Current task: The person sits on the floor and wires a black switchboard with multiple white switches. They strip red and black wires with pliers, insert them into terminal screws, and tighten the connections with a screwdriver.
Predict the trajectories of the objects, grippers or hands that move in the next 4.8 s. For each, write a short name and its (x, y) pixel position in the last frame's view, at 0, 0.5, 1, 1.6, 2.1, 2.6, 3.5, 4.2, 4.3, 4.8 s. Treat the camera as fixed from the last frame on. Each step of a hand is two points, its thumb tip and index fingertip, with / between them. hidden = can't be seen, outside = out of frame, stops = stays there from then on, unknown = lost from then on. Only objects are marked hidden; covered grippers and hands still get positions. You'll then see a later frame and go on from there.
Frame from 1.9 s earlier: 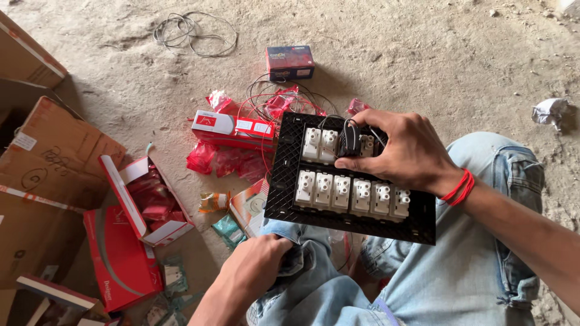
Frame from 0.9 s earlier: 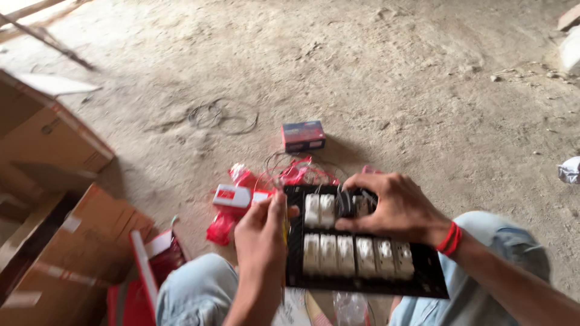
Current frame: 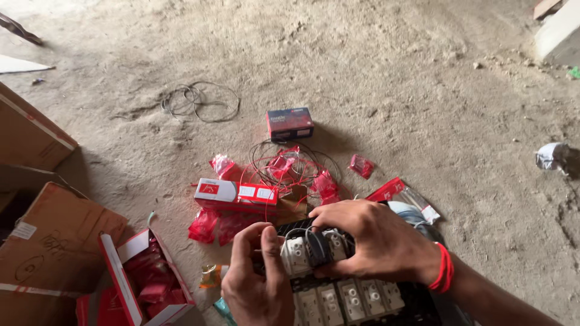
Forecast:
black switchboard with white switches: (340, 281) (347, 268) (339, 284) (344, 284) (335, 283) (335, 283) (343, 289) (336, 291) stops
yellow tester screwdriver: hidden hidden hidden (259, 309) (352, 287) (360, 281) (331, 287) stops
short stripped red wire: hidden hidden hidden hidden hidden (416, 250) hidden hidden hidden outside
left hand: (268, 229)/(265, 226) (279, 222)/(277, 218) (268, 247)/(270, 232) (226, 279)/(229, 265) (309, 285)/(296, 277) (334, 295)/(331, 286) outside/(328, 322) outside outside outside
right hand: (322, 272)/(316, 227) (334, 260)/(319, 215) (345, 267)/(328, 225) (378, 277)/(382, 256) (409, 264)/(401, 253) (432, 255)/(426, 243) (364, 325)/(358, 314) outside outside outside/(374, 319)

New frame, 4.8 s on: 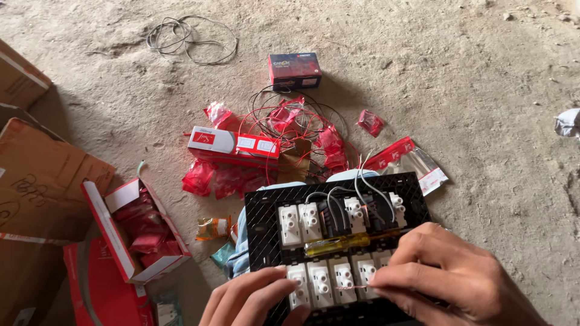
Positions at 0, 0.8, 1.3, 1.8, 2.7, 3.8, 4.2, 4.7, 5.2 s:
black switchboard with white switches: (340, 245) (339, 245) (338, 245) (334, 248) (341, 251) (357, 246) (364, 243) stops
yellow tester screwdriver: (344, 244) (344, 244) (344, 244) (344, 244) hidden (484, 259) (441, 279) (408, 288) (410, 295)
short stripped red wire: (356, 287) (367, 276) (373, 291) (329, 288) (273, 285) (334, 225) (351, 226) stops
left hand: (299, 305)/(286, 284) (314, 301)/(300, 282) (315, 298)/(302, 282) (336, 324)/(329, 299) (232, 304)/(232, 292) (301, 250)/(303, 239) (311, 251)/(314, 240) stops
right hand: (388, 296)/(383, 278) (398, 287)/(395, 268) (400, 295)/(400, 282) (366, 318)/(370, 316) (323, 272)/(292, 254) (491, 271)/(465, 219) (454, 292)/(460, 239) (426, 309)/(405, 264) (416, 289)/(389, 252)

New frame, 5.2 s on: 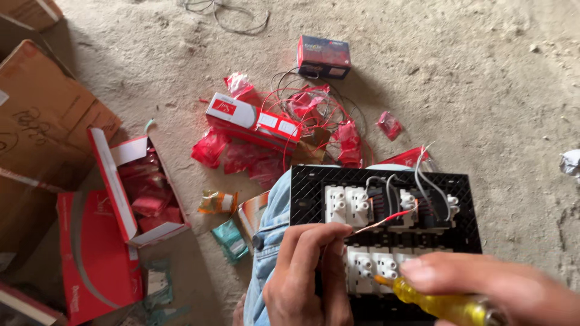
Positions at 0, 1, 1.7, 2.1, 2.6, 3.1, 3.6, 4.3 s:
black switchboard with white switches: (385, 240) (385, 237) (382, 238) (382, 237) (382, 236) (381, 233) (384, 224) (381, 220)
yellow tester screwdriver: (430, 301) (427, 277) (425, 270) (423, 273) (421, 278) (421, 267) (409, 247) (408, 229)
short stripped red wire: (381, 223) (379, 219) (376, 217) (375, 217) (375, 214) (374, 210) (373, 202) (370, 197)
left hand: (336, 239)/(340, 228) (339, 236)/(342, 227) (337, 235)/(339, 225) (337, 234)/(338, 225) (336, 233)/(338, 224) (335, 229)/(336, 219) (337, 219)/(336, 208) (335, 213)/(335, 204)
right hand: (433, 296)/(415, 254) (450, 286)/(452, 243) (463, 286)/(461, 253) (441, 277)/(453, 246) (435, 291)/(456, 263) (424, 277)/(442, 245) (433, 254)/(446, 227) (432, 250)/(426, 210)

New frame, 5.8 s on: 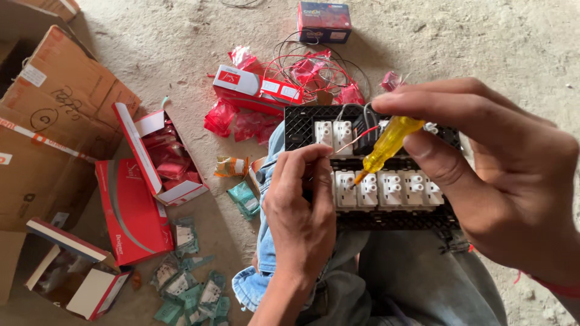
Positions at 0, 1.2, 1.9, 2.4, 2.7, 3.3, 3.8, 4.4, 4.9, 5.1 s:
black switchboard with white switches: (373, 166) (352, 164) (350, 161) (359, 162) (360, 164) (363, 166) stops
yellow tester screwdriver: (386, 145) (387, 157) (427, 156) (418, 162) (411, 159) (415, 165) (416, 168) (407, 170) (411, 165) (406, 167)
short stripped red wire: (354, 141) (330, 148) (334, 151) (342, 151) (343, 153) (345, 154) stops
left hand: (325, 160)/(324, 151) (308, 172)/(309, 165) (310, 171)/(310, 163) (316, 174)/(315, 165) (318, 174)/(317, 165) (319, 177)/(318, 168) (320, 178)/(318, 168) stops
right hand: (409, 151)/(400, 111) (394, 167)/(384, 128) (434, 161)/(440, 117) (405, 170)/(427, 125) (410, 159)/(415, 118) (428, 168)/(418, 138) (428, 177)/(421, 144) (426, 170)/(415, 141) (424, 168)/(417, 135) (422, 162)/(414, 134)

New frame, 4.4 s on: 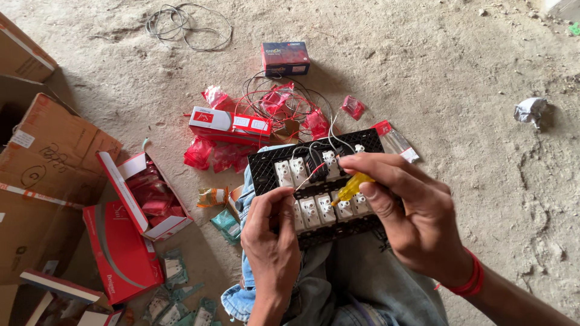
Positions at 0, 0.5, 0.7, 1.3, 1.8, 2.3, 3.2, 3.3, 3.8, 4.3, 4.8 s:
yellow tester screwdriver: (350, 188) (352, 184) (349, 186) (351, 187) (340, 193) (326, 195) (317, 193) (316, 192) (296, 205) (302, 198) (303, 195)
left hand: (289, 199)/(288, 191) (290, 198)/(289, 189) (291, 198)/(289, 189) (290, 198)/(289, 190) (291, 198)/(290, 190) (293, 198)/(291, 189) (296, 193)/(295, 185) (297, 193)/(295, 185) (296, 194)/(291, 183) (295, 190)/(292, 180) (295, 188)/(293, 179)
right hand: (364, 187)/(352, 165) (362, 186)/(352, 160) (361, 181)/(351, 160) (356, 182)/(353, 158) (351, 193)/(353, 169) (336, 195)/(338, 170) (318, 187)/(322, 163) (311, 191)/(313, 165) (300, 203)/(280, 182) (314, 196)/(291, 176) (315, 198)/(296, 184)

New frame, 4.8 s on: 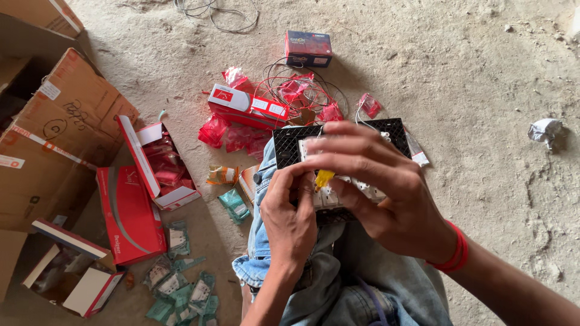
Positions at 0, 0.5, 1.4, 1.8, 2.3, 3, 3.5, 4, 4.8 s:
yellow tester screwdriver: (324, 177) (335, 169) (392, 192) (378, 208) (370, 217) (371, 222) (373, 229) (369, 229) (360, 232)
short stripped red wire: hidden (326, 160) (304, 146) (258, 172) (287, 195) (306, 201) (318, 211) (319, 217) (321, 211)
left hand: (310, 175)/(309, 165) (311, 174)/(310, 165) (299, 181)/(294, 166) (294, 190)/(292, 176) (309, 206)/(304, 196) (330, 215)/(324, 204) (317, 215)/(313, 203) (313, 217)/(309, 203) (310, 213)/(308, 207)
right hand: (335, 182)/(319, 165) (329, 175)/(323, 141) (424, 165)/(415, 157) (407, 205)/(405, 191) (396, 225)/(397, 209) (363, 233)/(370, 207) (353, 219)/(358, 212) (346, 226)/(351, 217) (350, 222)/(352, 208)

